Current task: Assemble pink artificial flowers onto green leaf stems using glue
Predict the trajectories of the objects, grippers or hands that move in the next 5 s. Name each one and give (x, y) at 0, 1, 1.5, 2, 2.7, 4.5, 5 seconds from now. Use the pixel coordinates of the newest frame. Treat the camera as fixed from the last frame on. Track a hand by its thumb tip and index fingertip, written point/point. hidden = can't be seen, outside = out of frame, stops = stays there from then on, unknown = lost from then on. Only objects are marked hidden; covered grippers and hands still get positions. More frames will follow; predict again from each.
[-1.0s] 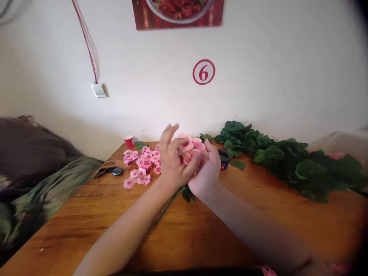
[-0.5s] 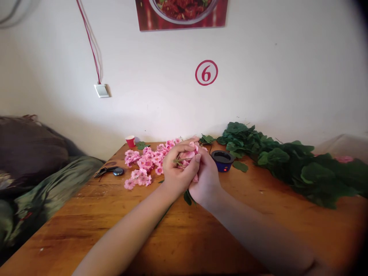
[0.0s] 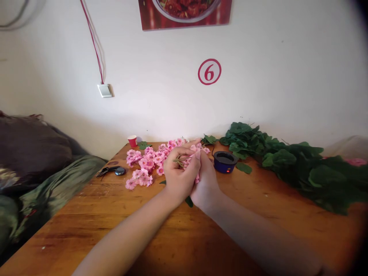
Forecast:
left hand: (197, 153)/(194, 155) (203, 156)/(196, 155) (193, 151)/(189, 156) (196, 154)/(190, 148) (201, 155)/(200, 148) (197, 153)/(198, 152) (206, 158)/(203, 150)

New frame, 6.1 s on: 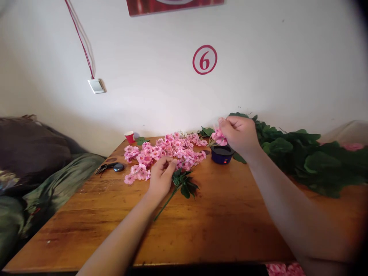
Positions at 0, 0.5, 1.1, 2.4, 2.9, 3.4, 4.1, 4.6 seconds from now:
pink flower sprig: (219, 136) (221, 139) (223, 140) (223, 137) (227, 130) (219, 139) (217, 140) (216, 140)
left hand: (176, 159)/(176, 165) (189, 175)/(188, 178) (188, 179)/(187, 177) (191, 182)/(189, 175) (192, 179)/(191, 182) (193, 182)/(193, 185) stops

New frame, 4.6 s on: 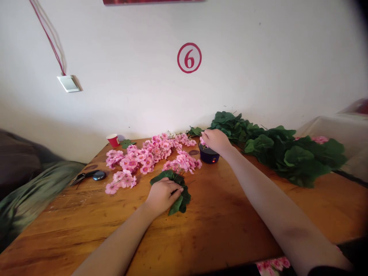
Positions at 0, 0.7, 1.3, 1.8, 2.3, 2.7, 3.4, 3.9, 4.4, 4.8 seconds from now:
pink flower sprig: (204, 141) (207, 133) (205, 141) (205, 142) (208, 136) (207, 164) (206, 173) stops
right hand: (203, 133)/(206, 140) (209, 127)/(211, 134) (205, 134)/(207, 141) (204, 135)/(207, 141) (209, 125)/(214, 134) (206, 150)/(210, 159) (204, 161)/(207, 169) (204, 162)/(210, 169) stops

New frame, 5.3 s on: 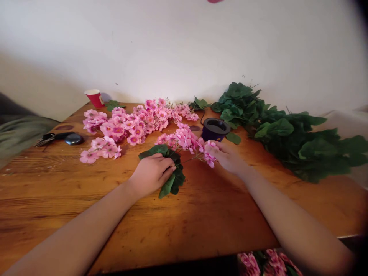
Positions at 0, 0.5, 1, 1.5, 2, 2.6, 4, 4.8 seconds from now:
pink flower sprig: (209, 154) (207, 161) (206, 163) (204, 163) (203, 165) (199, 169) (203, 164) (207, 151)
green leaf stem with pink blossoms: (170, 167) (170, 168) (170, 170) (170, 168) (166, 170) (165, 173) (164, 169) (168, 158)
left hand: (174, 168)/(171, 170) (171, 167)/(168, 172) (169, 169)/(168, 174) (167, 168)/(169, 171) (178, 171)/(170, 174) (177, 172)/(171, 175) (175, 168)/(169, 170) (165, 157)/(164, 154)
right hand: (204, 147)/(208, 156) (197, 162)/(200, 165) (194, 161)/(198, 165) (193, 158)/(197, 166) (191, 160)/(195, 167) (187, 164)/(194, 172) (193, 157)/(198, 163) (213, 146)/(208, 141)

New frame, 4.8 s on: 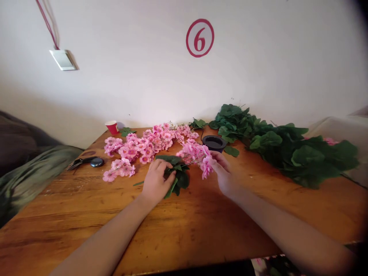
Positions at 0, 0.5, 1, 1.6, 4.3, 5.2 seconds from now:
pink flower sprig: (206, 163) (201, 153) (185, 134) (161, 103) (161, 123) hidden
green leaf stem with pink blossoms: (175, 172) (171, 172) (162, 167) (150, 160) (184, 173) hidden
left hand: (172, 171)/(171, 169) (168, 165)/(165, 168) unknown
right hand: (209, 159)/(206, 155) (214, 156)/(211, 157) (199, 170)/(199, 176) (192, 185)/(192, 188) (185, 204)/(180, 204) outside/(355, 128)

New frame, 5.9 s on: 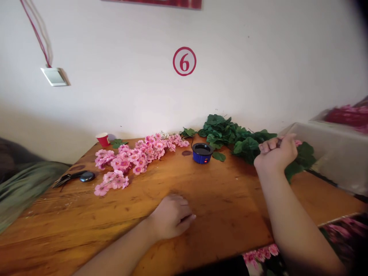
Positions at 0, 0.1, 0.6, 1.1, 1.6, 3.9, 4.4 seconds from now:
green leaf stem without blossoms: hidden hidden hidden hidden hidden (157, 222) (170, 196)

